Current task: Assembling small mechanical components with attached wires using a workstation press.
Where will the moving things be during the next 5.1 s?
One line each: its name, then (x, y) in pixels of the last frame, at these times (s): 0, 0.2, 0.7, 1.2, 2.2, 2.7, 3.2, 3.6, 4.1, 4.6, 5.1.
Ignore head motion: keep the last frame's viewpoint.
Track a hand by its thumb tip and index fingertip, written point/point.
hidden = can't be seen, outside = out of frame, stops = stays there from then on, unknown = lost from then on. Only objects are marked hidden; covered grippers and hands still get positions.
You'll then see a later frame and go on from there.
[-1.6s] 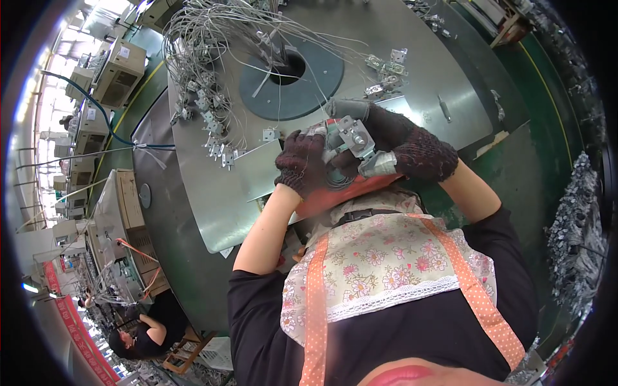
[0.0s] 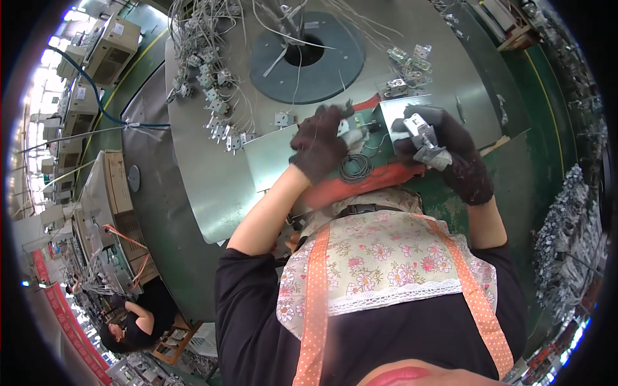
metal thermostat with capillary wire: (342, 125) (326, 105) (306, 112) (285, 119) stops
metal thermostat with capillary wire: (421, 133) (398, 137) (341, 137) (333, 133) (328, 128) (327, 124) (326, 124) (327, 122) (328, 122) (331, 122) (343, 125)
metal thermostat with capillary wire: (415, 77) (415, 77) (415, 77) (415, 77) (448, 41) (416, 76) (480, 102) (406, 106) (414, 114) (404, 111) (442, 115)
left hand: (357, 136)/(345, 111) (333, 106)/(324, 93) (267, 121)/(257, 112) (329, 142)/(327, 128) (344, 147)/(332, 118) (342, 147)/(332, 120) (344, 146)/(334, 118) (343, 144)/(335, 117) (344, 145)/(336, 119) (346, 143)/(338, 119) (357, 145)/(346, 121)
right hand: (418, 153)/(400, 117) (394, 158)/(387, 119) (357, 140)/(343, 131) (348, 154)/(334, 110) (447, 44)/(448, 25) (428, 82)/(420, 65) (497, 101)/(471, 66) (434, 96)/(400, 84) (442, 127)/(405, 88) (424, 125)/(397, 88) (458, 126)/(430, 98)

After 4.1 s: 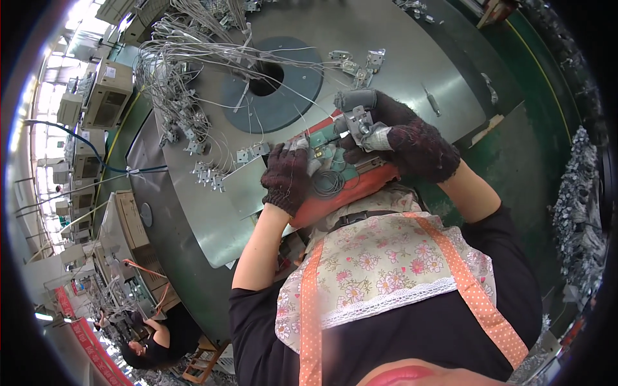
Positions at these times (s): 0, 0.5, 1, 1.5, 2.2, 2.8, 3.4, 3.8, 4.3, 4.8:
metal thermostat with capillary wire: (299, 144) (301, 143) (311, 145) (292, 146) (265, 148) stops
metal thermostat with capillary wire: (360, 125) (348, 124) (386, 118) (312, 153) (303, 152) (300, 146) (295, 149) (297, 147) stops
metal thermostat with capillary wire: (363, 76) (363, 76) (363, 76) (363, 76) (363, 76) (354, 67) (358, 81) (412, 42) (494, 118) (354, 145)
left hand: (316, 163)/(304, 140) (318, 161)/(306, 140) (326, 162)/(313, 141) (254, 138)/(250, 130) (312, 165)/(306, 147) (320, 164)/(303, 141) (315, 166)/(300, 144) (318, 165)/(303, 143) stops
right hand: (376, 138)/(342, 102) (360, 138)/(337, 103) (403, 129)/(375, 105) (329, 156)/(313, 147) (317, 170)/(294, 131) (375, 90)/(365, 73) (358, 88)/(349, 67) (416, 46)/(393, 34) (473, 86)/(443, 57) (355, 134)/(336, 126)

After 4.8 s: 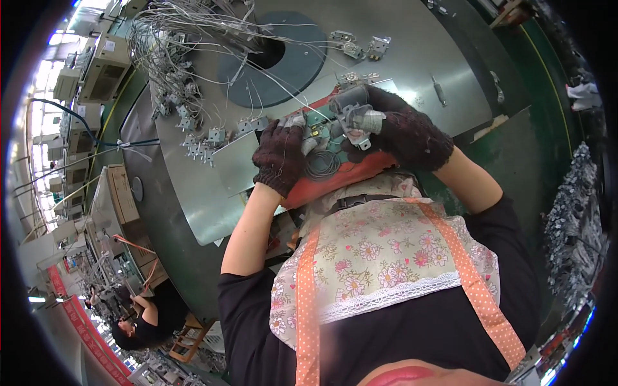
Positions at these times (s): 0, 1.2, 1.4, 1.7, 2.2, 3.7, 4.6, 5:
metal thermostat with capillary wire: (294, 122) (294, 122) (295, 123) (296, 123) (291, 125) hidden (239, 126) (239, 126)
metal thermostat with capillary wire: (355, 125) (349, 139) (334, 142) (334, 146) (407, 143) (298, 133) (297, 125) (295, 125)
metal thermostat with capillary wire: (343, 37) (343, 37) (343, 37) (343, 37) (343, 37) (343, 37) (345, 43) (385, 11)
left hand: (315, 141)/(302, 118) (316, 138)/(303, 117) (314, 140)/(303, 118) (316, 143)/(304, 119) (318, 140)/(306, 118) (271, 127)/(265, 118) (318, 146)/(302, 122) (318, 148)/(302, 125)
right hand: (357, 114)/(337, 105) (350, 144)/(334, 113) (349, 160)/(326, 110) (342, 161)/(323, 113) (429, 144)/(374, 119) (318, 139)/(305, 126) (344, 44)/(336, 38) (399, 22)/(379, 11)

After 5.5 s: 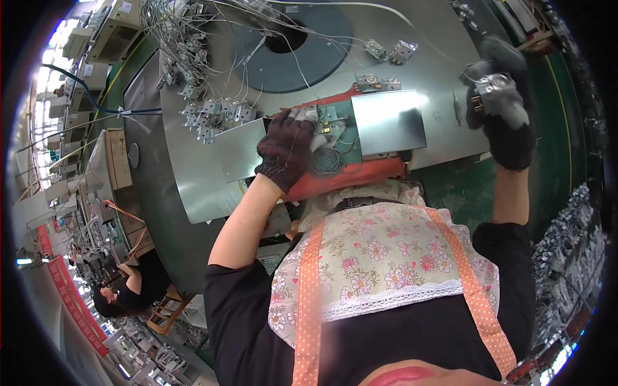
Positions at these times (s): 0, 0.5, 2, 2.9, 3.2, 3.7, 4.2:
metal thermostat with capillary wire: (305, 115) (305, 111) (308, 112) (272, 105) (266, 108) (256, 114) (256, 114)
metal thermostat with capillary wire: (492, 94) (476, 117) (358, 139) (317, 131) (310, 128) (306, 124) (308, 117)
left hand: (323, 138)/(311, 112) (319, 135)/(309, 110) (324, 140)/(315, 115) (271, 102)/(262, 92) (256, 111)/(246, 99) (300, 128)/(297, 113) (325, 141)/(314, 115)
right hand: (487, 91)/(482, 56) (484, 109)/(466, 77) (362, 172)/(354, 117) (331, 143)/(314, 125) (329, 135)/(318, 125) (326, 142)/(305, 103) (355, 90)/(349, 67)

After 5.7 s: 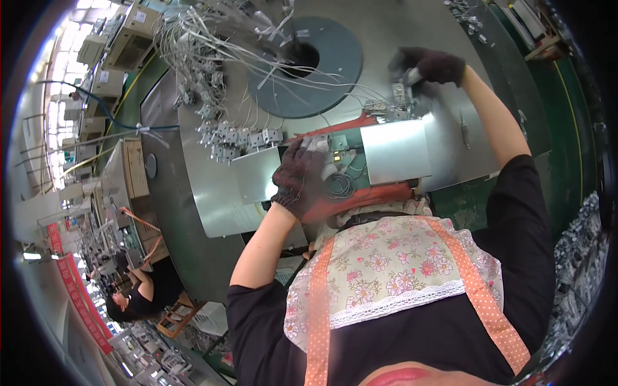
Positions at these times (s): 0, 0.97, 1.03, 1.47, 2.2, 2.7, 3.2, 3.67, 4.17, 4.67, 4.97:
metal thermostat with capillary wire: (317, 145) (323, 140) (320, 143) (319, 144) (324, 144) (323, 145) (330, 139) (316, 131) (257, 134) hidden hidden
metal thermostat with capillary wire: (402, 92) (455, 140) (419, 168) (389, 178) (408, 189) (386, 188) (389, 177) (412, 196) (333, 184) (321, 163) (324, 160)
left hand: (332, 168)/(322, 143) (339, 164)/(331, 150) (338, 166)/(328, 148) (333, 168)/(327, 140) (334, 169)/(328, 143) (337, 167)/(330, 145) (339, 168)/(334, 141) (326, 147)/(321, 132) (267, 137)/(257, 132) (264, 131)/(259, 126) (281, 152)/(272, 137)
right hand: (415, 87)/(388, 72) (446, 151)/(440, 120) (422, 187)/(419, 131) (388, 153)/(352, 131) (410, 220)/(391, 140) (390, 204)/(375, 148) (386, 195)/(374, 143) (407, 202)/(401, 194) (353, 190)/(333, 164) (340, 170)/(330, 160) (340, 169)/(329, 152)

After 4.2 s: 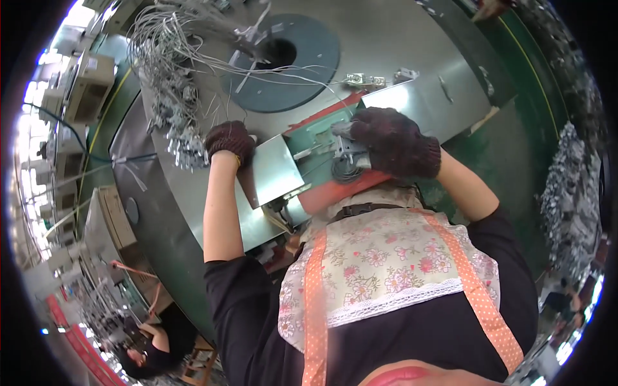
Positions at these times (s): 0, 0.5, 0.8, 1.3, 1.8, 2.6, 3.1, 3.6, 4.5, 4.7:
metal thermostat with capillary wire: (346, 147) (323, 138) (324, 137) (313, 131) (303, 126) (308, 119) (307, 124) hidden hidden (308, 116)
metal thermostat with capillary wire: (407, 75) (407, 75) (407, 75) (407, 75) (372, 73) (385, 69) (353, 81) (356, 77) (332, 85) (335, 87)
left hand: (253, 137)/(241, 137) (251, 127)/(244, 125) (277, 140)/(264, 126) (324, 161)/(317, 128) (325, 147)/(312, 122) (328, 139)/(314, 114) (329, 140)/(326, 124) (322, 132)/(315, 128) (331, 140)/(322, 124) (329, 134)/(327, 118)
right hand: (363, 152)/(339, 129) (341, 142)/(328, 136) (339, 143)/(324, 130) (312, 157)/(300, 139) (377, 83)/(363, 69) (394, 58)/(361, 52) (343, 70)/(320, 77) (363, 77)/(340, 62) (356, 85)/(319, 73) (354, 98)/(318, 73)

